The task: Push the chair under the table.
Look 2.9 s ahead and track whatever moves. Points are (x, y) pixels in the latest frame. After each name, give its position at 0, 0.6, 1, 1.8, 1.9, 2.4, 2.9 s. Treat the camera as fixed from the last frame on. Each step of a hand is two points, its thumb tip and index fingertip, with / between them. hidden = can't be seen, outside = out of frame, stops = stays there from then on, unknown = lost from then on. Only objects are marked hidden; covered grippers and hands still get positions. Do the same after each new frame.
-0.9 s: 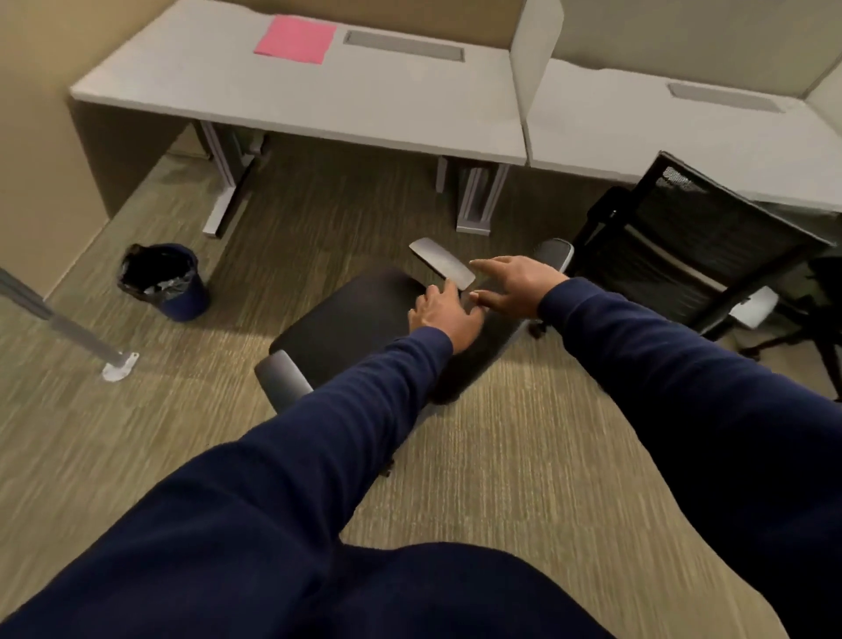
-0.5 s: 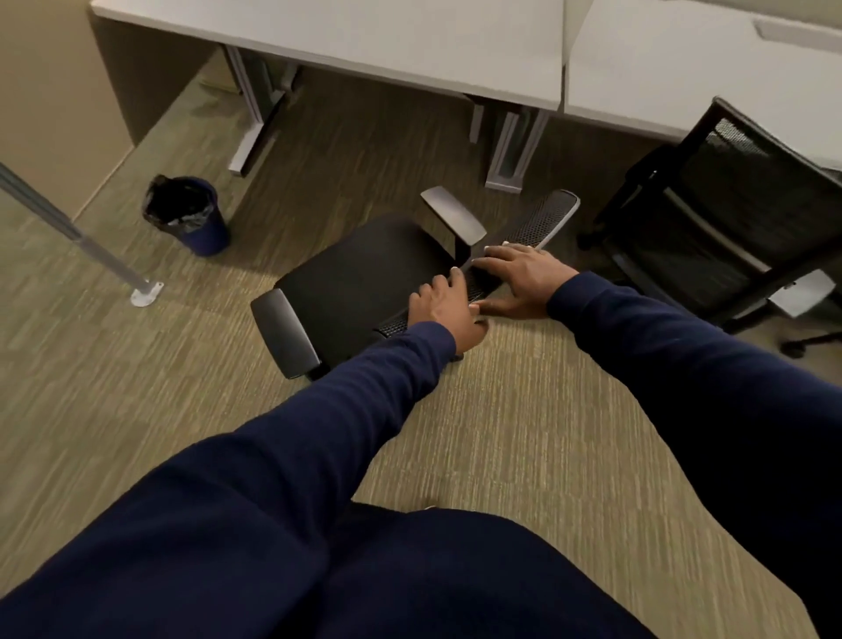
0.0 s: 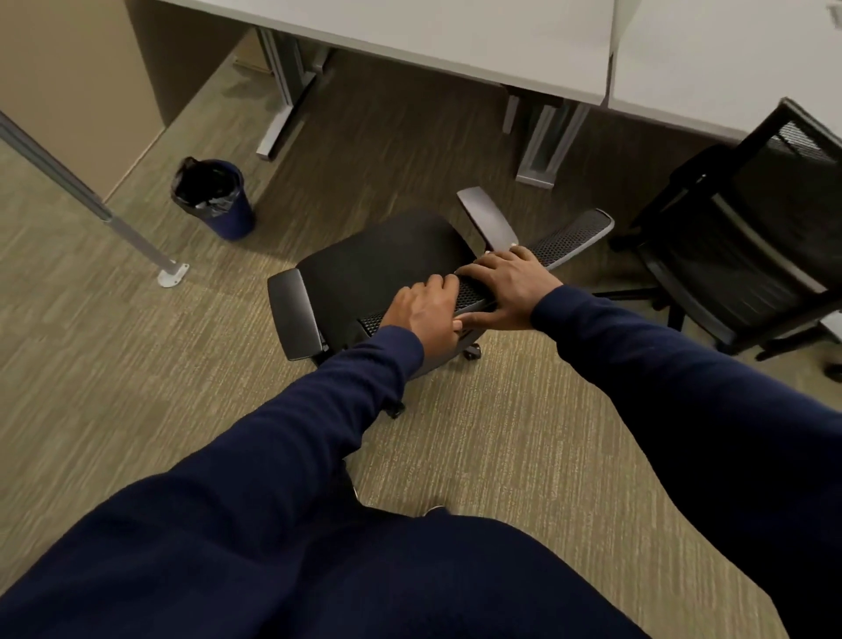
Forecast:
black mesh-back office chair with grey armrests: (410, 290) (366, 235) (339, 180) (367, 71) (369, 62) (370, 31) (378, 17)
left hand: (458, 320)/(450, 284) (346, 258)/(338, 235) (297, 189)/(294, 169) (320, 81)/(316, 66) (324, 73)/(321, 58) (337, 30)/(337, 18) (349, 18)/(346, 7)
right hand: (455, 322)/(459, 272) (396, 258)/(430, 230) (362, 197)/(411, 185) (374, 78)/(415, 86) (377, 68)/(418, 77) (380, 16)/(418, 31) (388, 7)/(423, 18)

